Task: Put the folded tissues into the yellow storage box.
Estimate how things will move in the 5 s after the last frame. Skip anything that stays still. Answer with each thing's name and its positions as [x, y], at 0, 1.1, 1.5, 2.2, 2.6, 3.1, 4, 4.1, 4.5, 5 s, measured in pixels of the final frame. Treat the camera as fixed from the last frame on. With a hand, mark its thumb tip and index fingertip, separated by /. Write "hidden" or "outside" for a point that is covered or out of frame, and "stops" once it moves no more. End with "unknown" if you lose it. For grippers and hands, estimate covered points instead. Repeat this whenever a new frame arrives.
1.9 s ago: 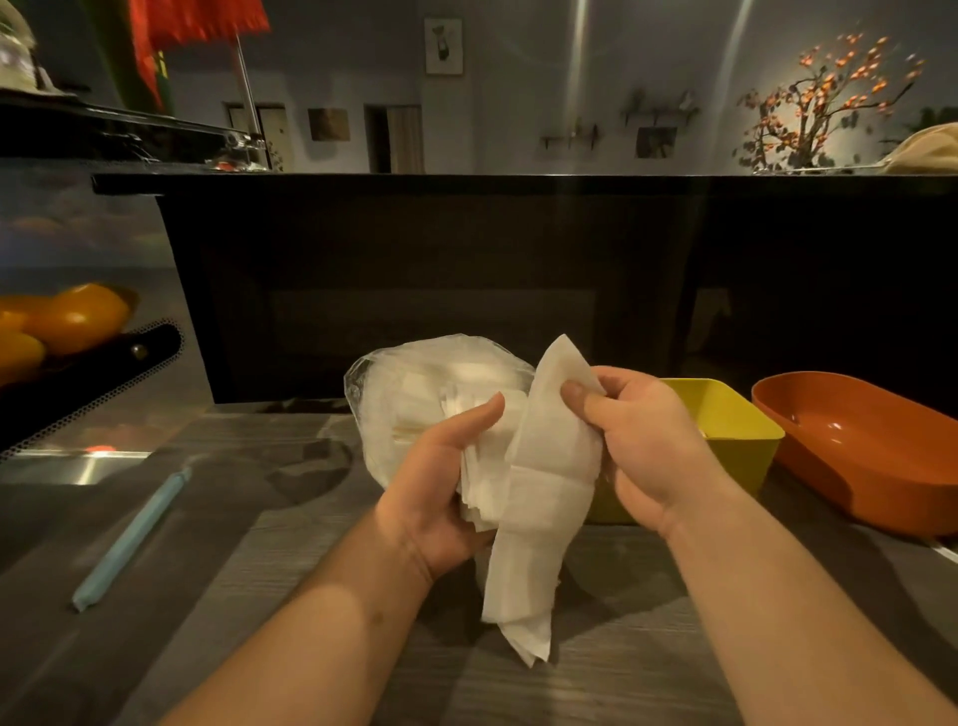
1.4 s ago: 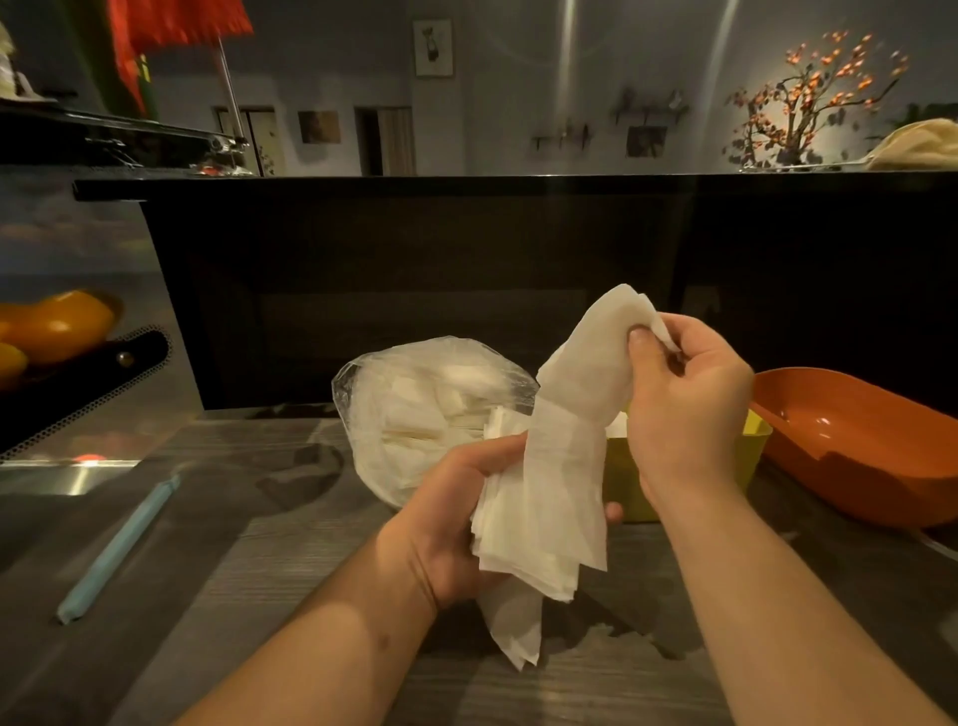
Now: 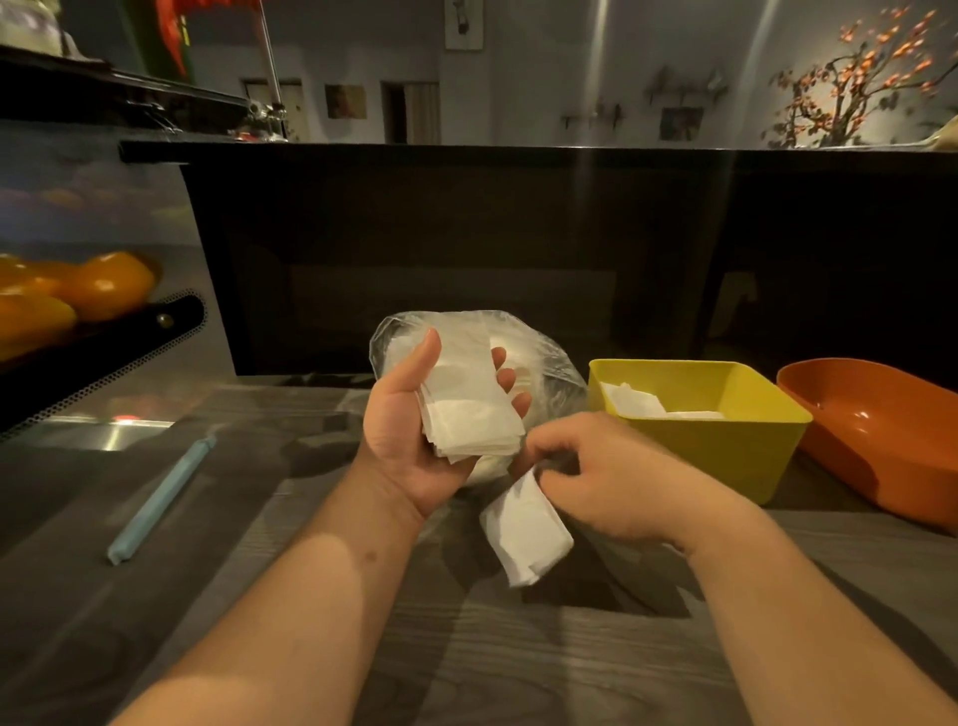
stack of folded white tissues: [467, 401] [531, 492] [563, 541] [602, 492] [619, 486] [614, 488] [616, 492] [616, 487] [618, 486] [610, 486]
left hand: [438, 330]/[501, 349] [562, 493]/[611, 446] [573, 551]/[647, 537] [567, 489]/[573, 423] [602, 516]/[596, 421] [589, 505]/[590, 418] [581, 515]/[579, 412] [580, 514]/[582, 416] [591, 522]/[597, 414] [584, 493]/[588, 424]
right hand: [525, 470]/[517, 486] [541, 406]/[548, 356] [589, 518]/[593, 399] [627, 504]/[636, 450] [621, 499]/[647, 423] [633, 485]/[639, 435] [641, 477]/[641, 437] [649, 504]/[641, 436] [624, 513]/[644, 428] [627, 477]/[635, 434]

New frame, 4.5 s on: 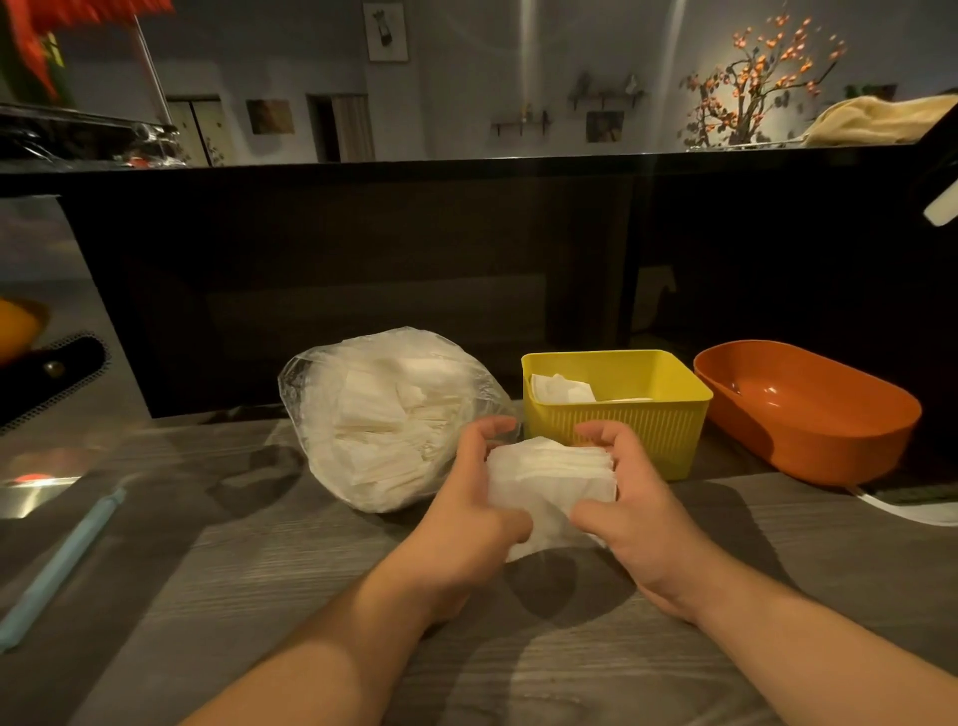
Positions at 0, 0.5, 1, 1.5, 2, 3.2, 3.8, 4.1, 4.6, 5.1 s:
stack of folded white tissues: [549, 491] [541, 492] [549, 497] [544, 496] [555, 491] [568, 492] [529, 436] [529, 432] [551, 430] [550, 475]
left hand: [525, 531]/[523, 422] [517, 502]/[515, 433] [507, 432]/[519, 426] [515, 523]/[522, 431] [523, 505]/[519, 433] [558, 563]/[590, 467] [546, 493]/[537, 418] [535, 488]/[531, 409] [562, 504]/[550, 437] [513, 500]/[508, 409]
right hand: [558, 517]/[569, 430] [555, 481]/[561, 437] [575, 430]/[562, 444] [567, 512]/[569, 436] [580, 480]/[588, 418] [576, 440]/[614, 391] [544, 475]/[594, 376] [574, 459]/[598, 393] [549, 461]/[551, 416] [554, 494]/[565, 431]

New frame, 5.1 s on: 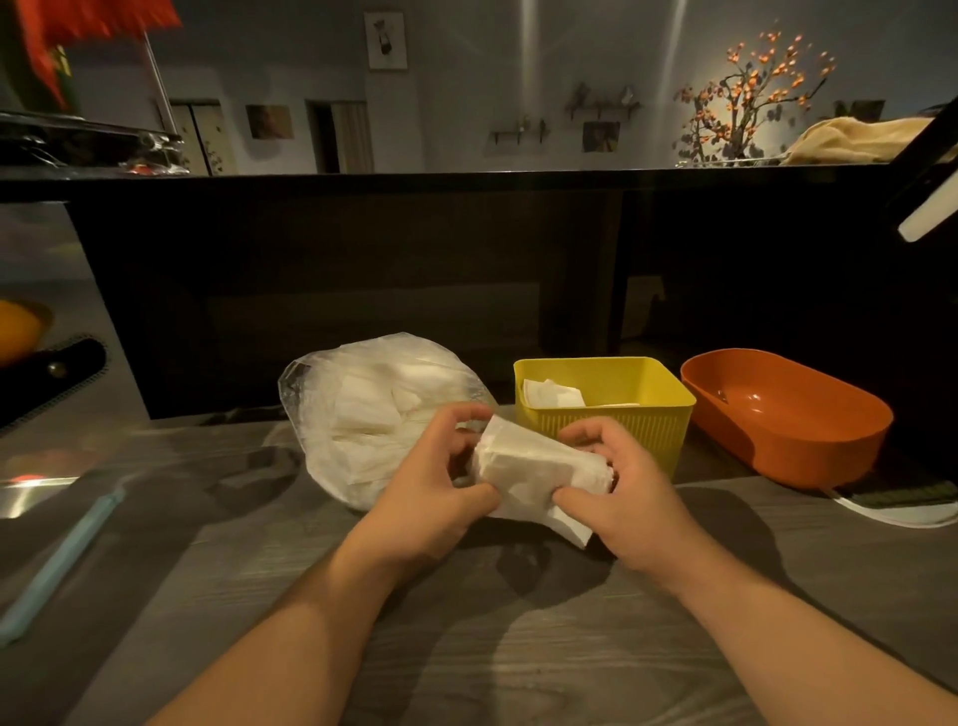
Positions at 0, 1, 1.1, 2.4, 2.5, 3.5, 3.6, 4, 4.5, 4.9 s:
stack of folded white tissues: [539, 476] [536, 489] [537, 488] [532, 490] [534, 486] [535, 496] [538, 495] [542, 487] [542, 491] [541, 499]
left hand: [503, 500]/[499, 413] [513, 428]/[516, 431] [517, 436]/[516, 444] [515, 447]/[503, 463] [521, 499]/[500, 463] [514, 524]/[501, 419] [518, 516]/[511, 437] [541, 518]/[518, 437] [537, 513]/[517, 444] [520, 514]/[516, 467]
right hand: [543, 494]/[554, 434] [537, 508]/[548, 446] [536, 508]/[545, 450] [537, 509]/[550, 446] [537, 509]/[551, 445] [549, 503]/[553, 444] [549, 505]/[555, 443] [548, 512]/[552, 444] [548, 508]/[549, 452] [555, 506]/[549, 453]

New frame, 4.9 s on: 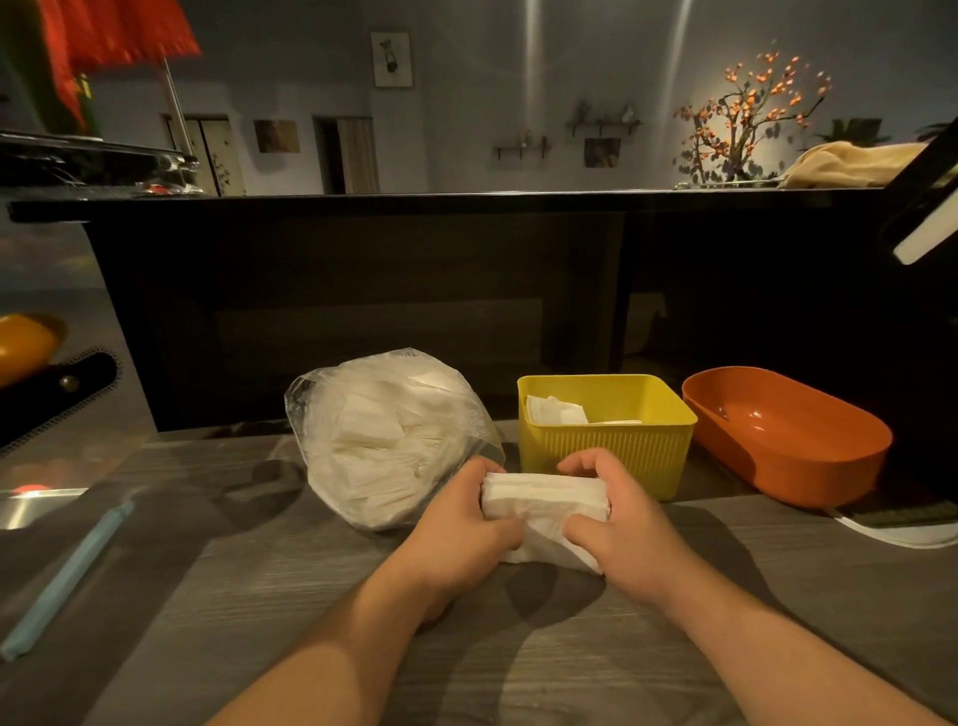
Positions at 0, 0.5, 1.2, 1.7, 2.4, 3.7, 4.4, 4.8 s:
stack of folded white tissues: [545, 516] [558, 536] [591, 566] [656, 446] [638, 453] [607, 570] [590, 540] [594, 516]
yellow storage box: [606, 431] [606, 431] [606, 431] [606, 431] [636, 589] [628, 631] [612, 598] [614, 575]
left hand: [524, 532]/[520, 485] [525, 530]/[531, 479] [557, 534]/[552, 472] [543, 446]/[543, 383] [623, 660]/[631, 553] [615, 710]/[584, 672] [554, 679]/[560, 645] [565, 636]/[566, 596]
right hand: [558, 524]/[553, 471] [579, 549]/[545, 449] [610, 562]/[554, 521] [678, 476]/[647, 410] [669, 482]/[625, 420] [615, 576]/[569, 557] [608, 564]/[554, 565] [628, 543]/[583, 551]

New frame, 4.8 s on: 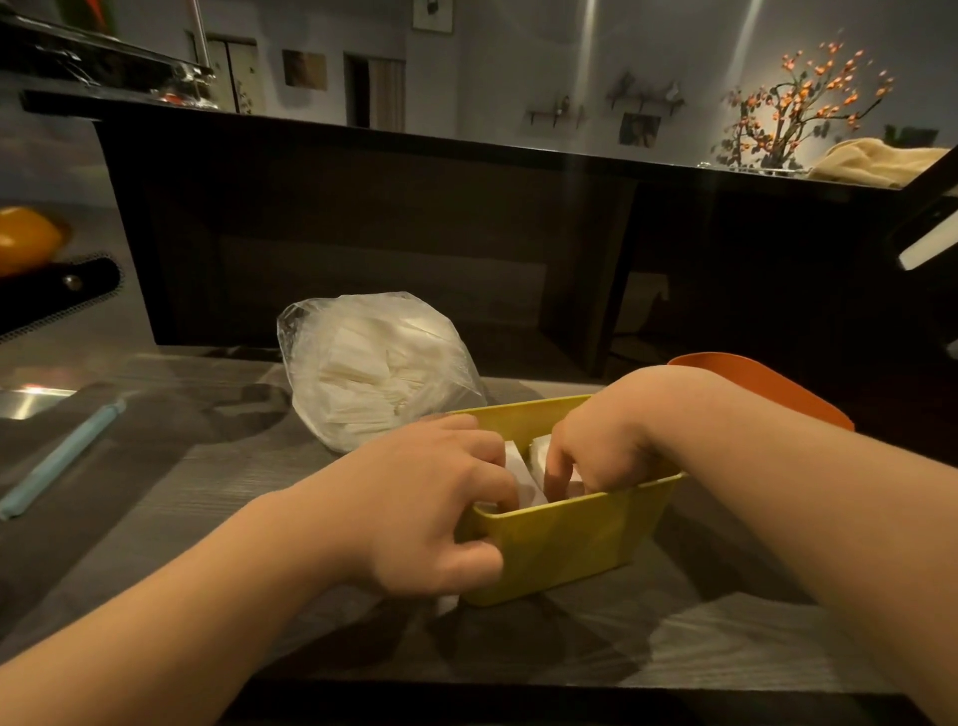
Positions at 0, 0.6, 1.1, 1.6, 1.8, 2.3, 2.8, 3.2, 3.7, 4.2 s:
stack of folded white tissues: [557, 467] [587, 427] [611, 395] stops
stack of folded white tissues: hidden hidden hidden [344, 400] [361, 394] [416, 402] [472, 434] [456, 458] [449, 464] [463, 464]
yellow storage box: [557, 506] [561, 433] [581, 409] stops
left hand: [504, 553]/[514, 524] [467, 415]/[495, 385] [334, 397]/[356, 365] [316, 425]/[339, 366] [320, 423]/[340, 349] [369, 406]/[378, 322] [435, 482]/[440, 380] [444, 479]/[437, 442] [423, 474]/[430, 419] [437, 484]/[454, 426]
right hand: [582, 490]/[541, 495] [531, 420]/[535, 402] [371, 405]/[360, 405] [346, 400]/[354, 390] [375, 387]/[376, 381] [443, 386]/[432, 379] [507, 441]/[500, 434] [477, 448]/[475, 441] [468, 462]/[475, 415] [480, 464]/[480, 422]

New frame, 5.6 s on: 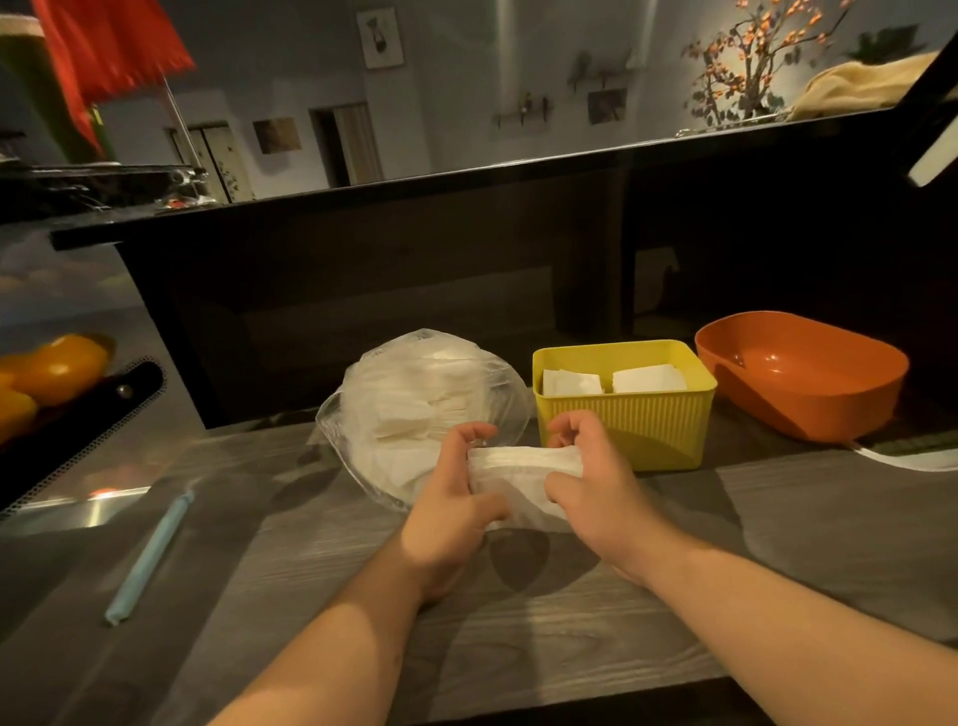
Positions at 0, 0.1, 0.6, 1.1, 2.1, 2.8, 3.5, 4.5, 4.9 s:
stack of folded white tissues: [524, 482] [524, 483] [525, 492] [534, 454] [608, 321] [583, 380] [584, 397] [563, 394] [563, 394]
yellow storage box: [623, 406] [623, 406] [623, 406] [623, 406] [622, 411] [635, 425] [636, 426] [622, 422] [622, 422]
left hand: [518, 517]/[504, 434] [515, 515]/[501, 436] [505, 500]/[491, 437] [501, 433]/[504, 377] [549, 437]/[552, 372] [581, 443]/[537, 369] [583, 439]/[542, 373] [496, 411]/[508, 403] [359, 426]/[398, 424]
right hand: [542, 478]/[544, 426] [543, 478]/[543, 429] [542, 487]/[537, 445] [545, 465]/[502, 414] [619, 346]/[608, 290] [593, 407]/[563, 362] [592, 400]/[566, 373] [520, 354]/[515, 343] [398, 471]/[409, 444]

